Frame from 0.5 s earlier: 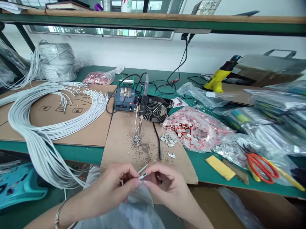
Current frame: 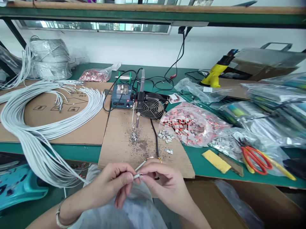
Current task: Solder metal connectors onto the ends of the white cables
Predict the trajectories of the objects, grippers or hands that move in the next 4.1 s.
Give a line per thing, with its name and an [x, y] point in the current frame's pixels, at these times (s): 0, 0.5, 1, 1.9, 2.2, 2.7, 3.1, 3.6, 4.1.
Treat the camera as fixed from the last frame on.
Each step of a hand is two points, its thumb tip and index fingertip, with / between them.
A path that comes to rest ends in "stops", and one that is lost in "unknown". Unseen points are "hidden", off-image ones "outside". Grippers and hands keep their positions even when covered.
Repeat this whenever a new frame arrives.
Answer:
white cable: [135, 177] [136, 180] [133, 172] [131, 172] [132, 173] [132, 170] [134, 178] [134, 176] [121, 152]
left hand: [136, 173]/[131, 185] [135, 177]/[132, 191] [134, 174]/[134, 179] [134, 175]/[131, 181] [133, 176]/[131, 181] [136, 176]/[133, 181] [132, 178]/[132, 190] [137, 176]/[132, 186] [123, 152]/[122, 152]
right hand: [140, 174]/[137, 178] [139, 177]/[136, 180] [135, 170]/[137, 173] [133, 172]/[133, 174] [135, 172]/[136, 176] [135, 169]/[137, 177] [137, 178]/[136, 175] [137, 176]/[138, 172] [175, 127]/[176, 126]

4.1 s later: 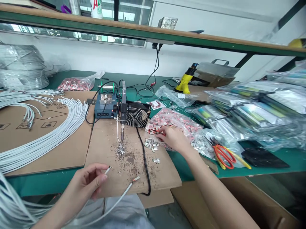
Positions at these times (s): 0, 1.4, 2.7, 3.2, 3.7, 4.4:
white cable: [106, 172] [96, 162] [99, 158] stops
metal USB connector with orange insert: [157, 132] [125, 143] stops
left hand: [107, 173]/[108, 171] [121, 145]/[122, 148] [121, 145]/[122, 147] [121, 145]/[121, 147] [121, 146]/[123, 150] [121, 145]/[123, 149]
right hand: [159, 134]/[160, 133] [124, 143]/[125, 144] [125, 141]/[125, 142] [124, 141]/[125, 142] [123, 143]/[124, 142] [125, 141]/[126, 142]

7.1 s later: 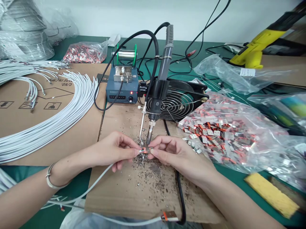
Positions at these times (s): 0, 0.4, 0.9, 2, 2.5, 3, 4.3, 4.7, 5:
white cable: [105, 172] [105, 173] [105, 173] [126, 219] outside stops
metal USB connector with orange insert: [147, 151] [150, 151] [149, 151] [168, 208] outside stops
white cable: hidden hidden hidden hidden [58, 111] hidden outside outside outside
left hand: [142, 153]/[142, 158] [143, 154]/[144, 158] [143, 154]/[144, 159] [141, 210]/[128, 202] [58, 116]/[60, 117] unknown
right hand: [148, 152]/[149, 149] [151, 152]/[150, 149] [151, 152]/[150, 150] [202, 154]/[178, 155] [227, 142]/[190, 144] [244, 145]/[204, 140] outside outside outside

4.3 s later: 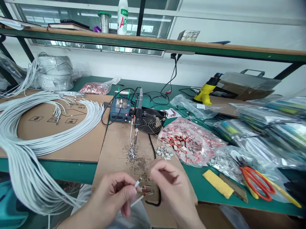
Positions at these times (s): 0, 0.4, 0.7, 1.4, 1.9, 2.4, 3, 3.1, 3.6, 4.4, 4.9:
white cable: [136, 184] [136, 185] [136, 186] [131, 182] [132, 181] [132, 178] [133, 179] [133, 179] [134, 180] [132, 179] [114, 180]
left hand: [142, 187]/[138, 196] [141, 186]/[135, 195] [140, 187]/[133, 195] [131, 180]/[124, 191] [136, 183]/[132, 189] [138, 182]/[130, 186] [137, 181]/[129, 186] [138, 181]/[129, 187] [141, 181]/[129, 188] [137, 180]/[127, 186] [124, 171]/[118, 178]
right hand: [149, 170]/[150, 176] [140, 182]/[133, 185] [141, 185]/[133, 186] [136, 180]/[138, 187] [135, 177]/[138, 190] [151, 169]/[152, 178] [135, 177]/[137, 185] [135, 178]/[137, 187] [135, 178]/[138, 187] [134, 177]/[135, 179] [170, 152]/[167, 152]

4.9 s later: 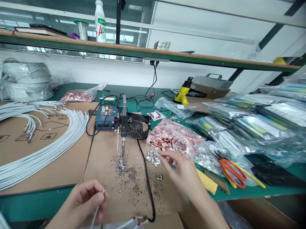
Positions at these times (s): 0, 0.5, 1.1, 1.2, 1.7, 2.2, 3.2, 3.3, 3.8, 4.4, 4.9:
white cable: [98, 207] [92, 190] [98, 178] [98, 177] [103, 176] [103, 176] [105, 173] [104, 173] [104, 174] [99, 178] [99, 178]
metal USB connector with orange insert: hidden [164, 149] [160, 147] [150, 148] [125, 157] stops
left hand: [109, 194]/[105, 202] [114, 172]/[107, 177] [120, 164]/[117, 167] [120, 163]/[117, 167] [122, 161]/[121, 162] [123, 161]/[122, 163] [123, 159]/[121, 161] [123, 160]/[121, 161] stops
right hand: [158, 158]/[156, 157] [164, 150]/[166, 153] [159, 147]/[161, 148] [150, 150]/[150, 150] [124, 157]/[125, 157] stops

